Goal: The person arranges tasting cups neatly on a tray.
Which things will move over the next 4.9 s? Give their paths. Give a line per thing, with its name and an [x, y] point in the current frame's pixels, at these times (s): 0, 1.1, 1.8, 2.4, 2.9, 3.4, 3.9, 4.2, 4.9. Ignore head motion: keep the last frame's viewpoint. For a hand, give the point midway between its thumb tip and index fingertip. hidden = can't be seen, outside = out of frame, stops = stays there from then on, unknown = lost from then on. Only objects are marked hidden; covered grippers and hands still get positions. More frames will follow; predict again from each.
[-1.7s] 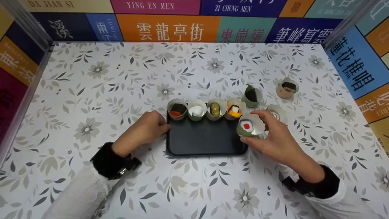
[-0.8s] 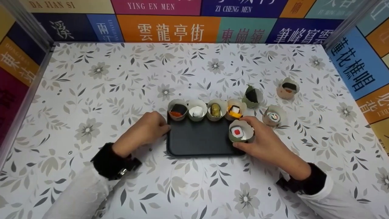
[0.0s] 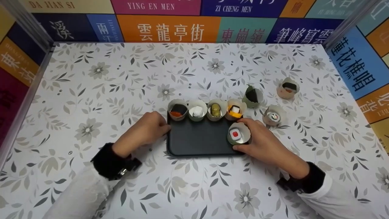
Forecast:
paper cup with round multicolor-centered sushi roll: [274, 116] [274, 116] [275, 116] [274, 115] [275, 114] [267, 113] [248, 116] [238, 119] [221, 129]
right hand: [239, 131] [277, 111] [274, 107] [274, 111] [274, 109] [264, 109] [246, 112] [235, 114] [219, 125]

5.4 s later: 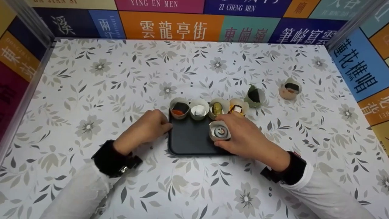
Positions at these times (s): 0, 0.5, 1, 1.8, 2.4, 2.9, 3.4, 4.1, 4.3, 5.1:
tan paper cup with seaweed-banded sushi: [290, 89] [290, 89] [290, 89] [290, 89] [290, 89] [290, 89] [290, 87] [289, 88] [289, 88] [279, 90]
right hand: [219, 128] [220, 132] [220, 130] [242, 116] [282, 94] [295, 80] [291, 82] [292, 84] [292, 85] [278, 87]

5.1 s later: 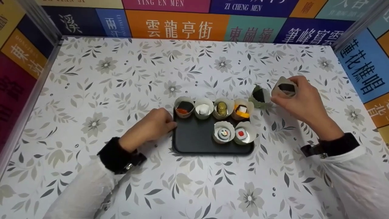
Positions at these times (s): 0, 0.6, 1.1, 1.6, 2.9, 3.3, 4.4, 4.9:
tan paper cup with seaweed-banded sushi: [284, 90] [251, 98] [216, 113] [201, 128] [203, 135] stops
right hand: [283, 87] [249, 96] [216, 109] [202, 124] [203, 134] [203, 132] [267, 100] [269, 92]

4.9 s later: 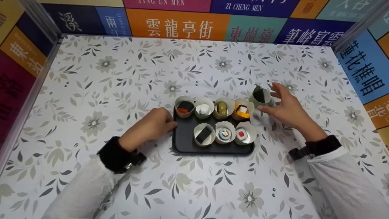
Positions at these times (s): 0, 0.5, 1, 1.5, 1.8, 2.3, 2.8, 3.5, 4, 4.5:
green paper cup with dark seaweed sushi: [260, 97] [261, 96] [260, 94] [265, 89] [262, 86] [237, 94] [204, 111] [180, 128] [179, 133] [179, 135]
right hand: [269, 92] [262, 93] [261, 93] [266, 88] [261, 84] [235, 92] [202, 108] [182, 126] [181, 132] [182, 134]

